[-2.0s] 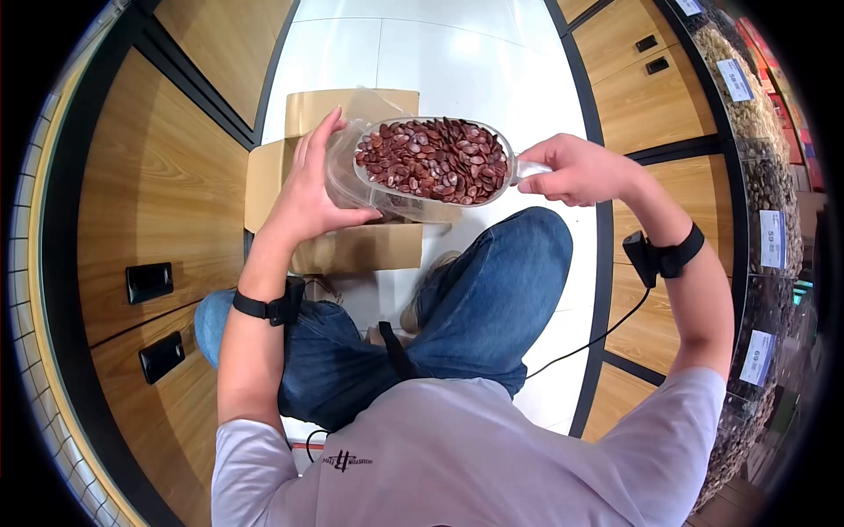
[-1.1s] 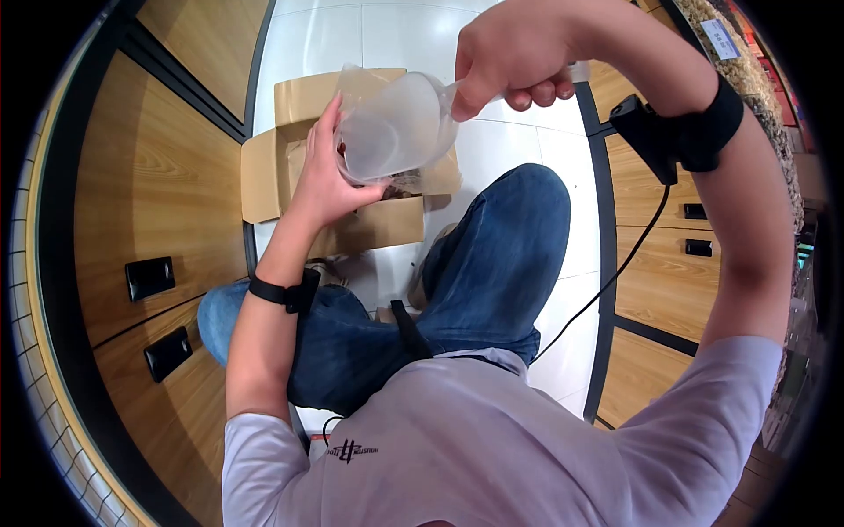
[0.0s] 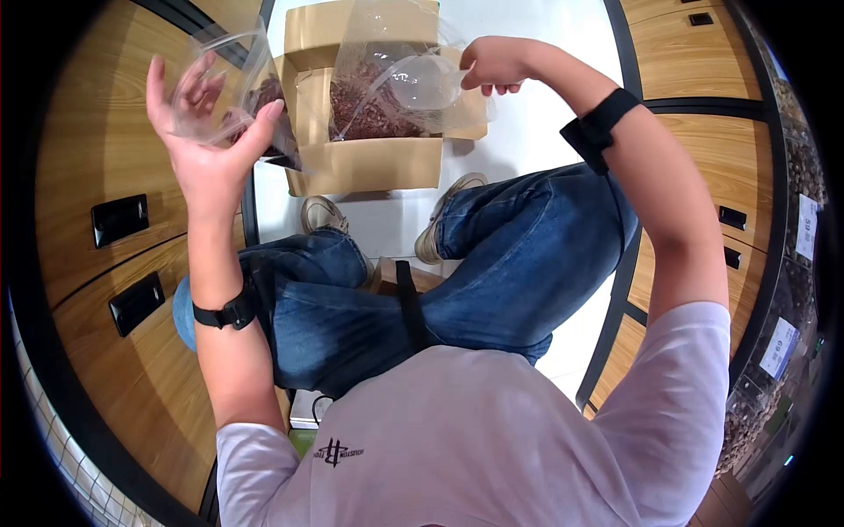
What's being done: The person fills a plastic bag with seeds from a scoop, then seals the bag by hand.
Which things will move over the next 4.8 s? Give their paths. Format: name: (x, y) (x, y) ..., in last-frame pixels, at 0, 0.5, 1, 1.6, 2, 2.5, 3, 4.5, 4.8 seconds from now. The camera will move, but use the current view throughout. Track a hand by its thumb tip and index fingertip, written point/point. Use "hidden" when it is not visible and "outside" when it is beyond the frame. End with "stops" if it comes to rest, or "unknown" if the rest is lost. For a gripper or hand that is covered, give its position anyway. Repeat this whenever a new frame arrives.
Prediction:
clear plastic zip bag: (237, 103) (249, 113) (242, 98) (286, 139) (286, 159) (270, 197) (278, 216) (297, 192) (354, 141)
left hand: (275, 99)/(166, 59) (231, 97)/(169, 70) (206, 89)/(193, 54) (237, 129)/(238, 71) (246, 131)/(219, 116) (207, 202)/(192, 170) (223, 213)/(192, 204) (273, 188)/(189, 190) (384, 145)/(252, 127)
right hand: (464, 81)/(475, 79) (635, 97)/(631, 92) (613, 163)/(613, 167) (606, 156)/(607, 162) (605, 153)/(604, 159) (555, 116)/(558, 116) (453, 199)/(448, 202) (456, 177)/(457, 182) (516, 105)/(513, 110)

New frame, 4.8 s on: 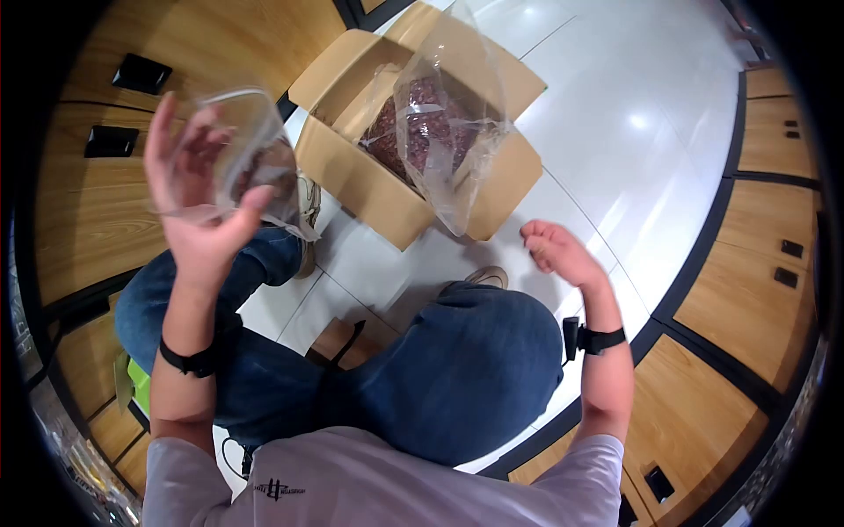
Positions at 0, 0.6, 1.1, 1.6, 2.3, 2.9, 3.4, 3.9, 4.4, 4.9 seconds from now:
clear plastic zip bag: (244, 161) (224, 318) (163, 243) (183, 116) (150, 152) (272, 98) (304, 59) (286, 59) (286, 56) (306, 49)
left hand: (266, 183)/(175, 94) (293, 350)/(141, 198) (213, 287)/(109, 165) (274, 183)/(157, 35) (197, 160)/(197, 27) (287, 148)/(297, 30) (312, 135)/outside (301, 141)/(321, 13) (290, 135)/(322, 20) (254, 33)/(351, 45)
right hand: (524, 235)/(519, 238) (209, 327)/(223, 297) (89, 169)/(95, 146) (165, 229)/(182, 206) (83, 115)/(108, 117) (272, 31)/(250, 16) outside outside outside outside

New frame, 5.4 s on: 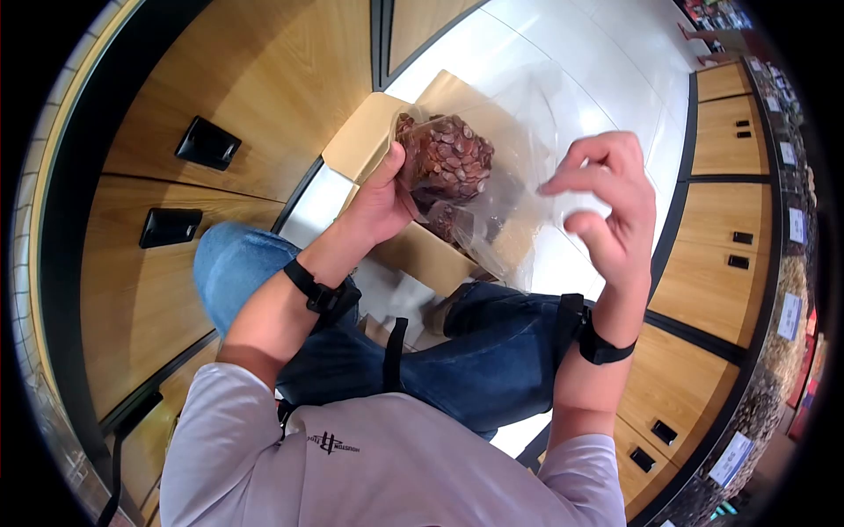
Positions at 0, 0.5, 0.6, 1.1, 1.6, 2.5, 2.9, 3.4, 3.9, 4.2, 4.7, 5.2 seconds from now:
clear plastic scoop: (475, 235) (475, 235) (475, 235) hidden hidden (480, 229) (485, 207) (464, 197) (458, 182) (467, 177) (504, 188) (532, 205)
clear plastic zip bag: (475, 165) (468, 154) (468, 159) (490, 197) (476, 173) (417, 100) (416, 95) (417, 103) (419, 100) (430, 99) (454, 102) (482, 119)
left hand: (392, 129)/(447, 129) (388, 123)/(432, 123) (392, 127)/(430, 126) (414, 151)/(458, 158) (397, 130)/(452, 140) (336, 100)/(387, 89) (334, 97)/(382, 85) (340, 103)/(378, 93) (336, 99)/(379, 86) (347, 95)/(389, 82) (379, 95)/(418, 86) (403, 104)/(440, 101)
right hand: (537, 222)/(562, 189) (513, 217)/(537, 200) (515, 224)/(537, 210) (562, 161)/(591, 117) (596, 131)/(602, 114) (488, 265)/(489, 248) (502, 230)/(510, 233) (483, 225)/(483, 229) (472, 198)/(478, 212) (486, 196)/(482, 201) (530, 234)/(521, 234) (560, 266)/(547, 260)

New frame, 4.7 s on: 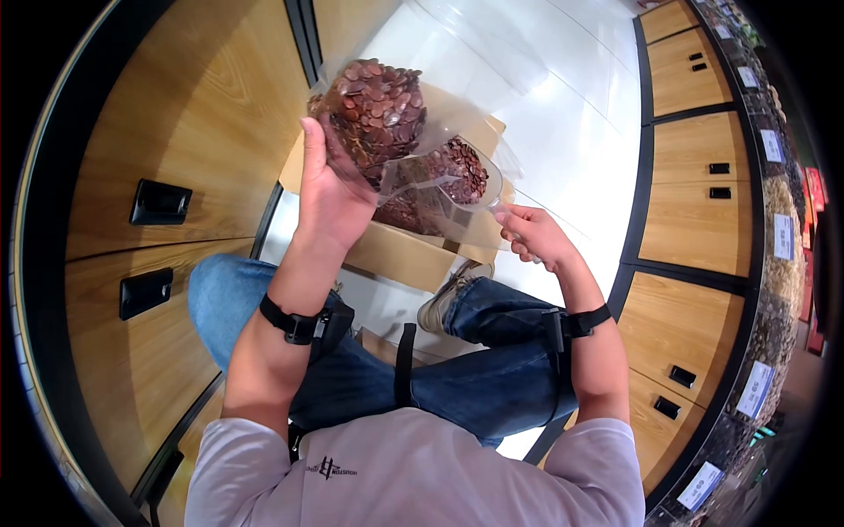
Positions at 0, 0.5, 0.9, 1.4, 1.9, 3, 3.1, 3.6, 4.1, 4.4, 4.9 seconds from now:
clear plastic scoop: (464, 173) (501, 186) (533, 184) (561, 188) (628, 193) (591, 178) (588, 178) (620, 145) (481, 197) (450, 187) (432, 195)
clear plastic zip bag: (385, 100) (419, 109) (404, 109) (396, 111) (424, 159) (434, 158) (430, 156) (412, 114) (378, 88) (388, 90) (390, 95)
left hand: (306, 113)/(346, 93) (333, 116)/(372, 102) (326, 120)/(364, 107) (317, 123)/(368, 108) (344, 134)/(396, 127) (361, 145)/(398, 140) (361, 145)/(399, 139) (328, 137)/(365, 129) (310, 135)/(355, 125) (312, 140)/(355, 126) (314, 133)/(355, 123)
right hand: (499, 214)/(491, 215) (537, 239)/(524, 235) (570, 248)/(556, 246) (601, 263)/(582, 260) (701, 293)/(668, 273) (714, 267)/(685, 227) (715, 274)/(687, 229) (700, 222)/(677, 204) (512, 206)/(526, 219) (466, 192)/(481, 209) (450, 206)/(450, 210)

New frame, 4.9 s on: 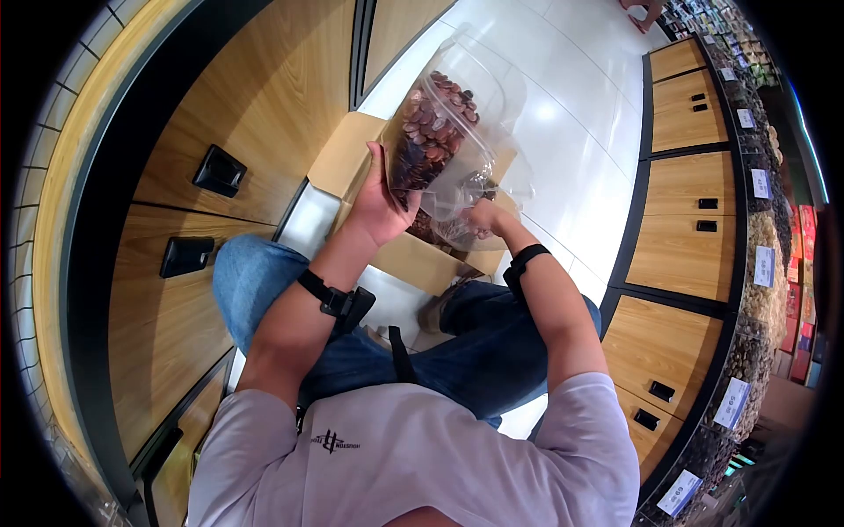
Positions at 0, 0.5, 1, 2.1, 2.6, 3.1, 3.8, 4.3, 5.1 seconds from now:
clear plastic scoop: (448, 207) (450, 207) (482, 190) (589, 227) (610, 222) (628, 182) (544, 217) (492, 206) (501, 218)
clear plastic zip bag: (440, 119) (440, 118) (444, 106) (468, 130) (465, 177) (464, 156) (422, 107) (428, 106) (394, 108)
left hand: (373, 139)/(407, 136) (365, 140)/(398, 135) (383, 132)/(422, 126) (411, 137)/(443, 146) (412, 151)/(447, 153) (398, 144)/(434, 141) (393, 146)/(425, 138) (392, 144)/(424, 135) (392, 174)/(394, 145)
right hand: (463, 219)/(463, 222) (463, 213)/(457, 211) (516, 219)/(508, 228) (618, 292)/(600, 277) (680, 289)/(654, 269) (713, 253)/(688, 230) (581, 247)/(577, 242) (521, 220)/(523, 211) (427, 196)/(438, 181)

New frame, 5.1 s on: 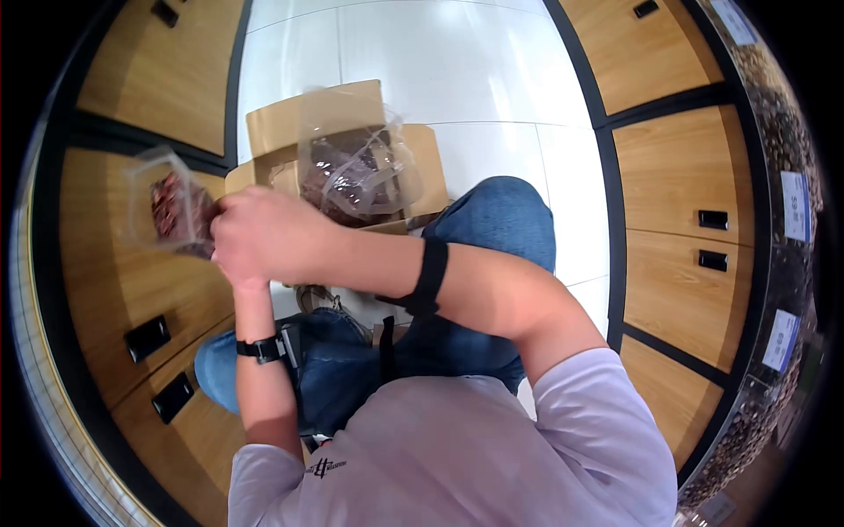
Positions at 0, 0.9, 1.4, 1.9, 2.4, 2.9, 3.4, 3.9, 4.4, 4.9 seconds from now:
clear plastic zip bag: (174, 207) (168, 230) (204, 218) (164, 219) (171, 208) (176, 205) (178, 213) (171, 222) stops
left hand: (239, 230)/(232, 200) (223, 281)/(196, 220) (246, 254)/(237, 245) (201, 232)/(184, 213) (209, 231)/(184, 204) (197, 225)/(172, 190) (186, 257)/(170, 198) (177, 265)/(159, 202) (203, 263)/(175, 212) (194, 248)/(162, 211)
right hand: (228, 257)/(229, 234) (222, 226)/(209, 211) (253, 201)/(271, 197) (257, 227)/(257, 224) (259, 227)/(260, 223) (267, 234)/(268, 233) (268, 242)/(278, 239) (268, 243)/(270, 238) (281, 210)/(276, 205) (267, 244)/(261, 235)

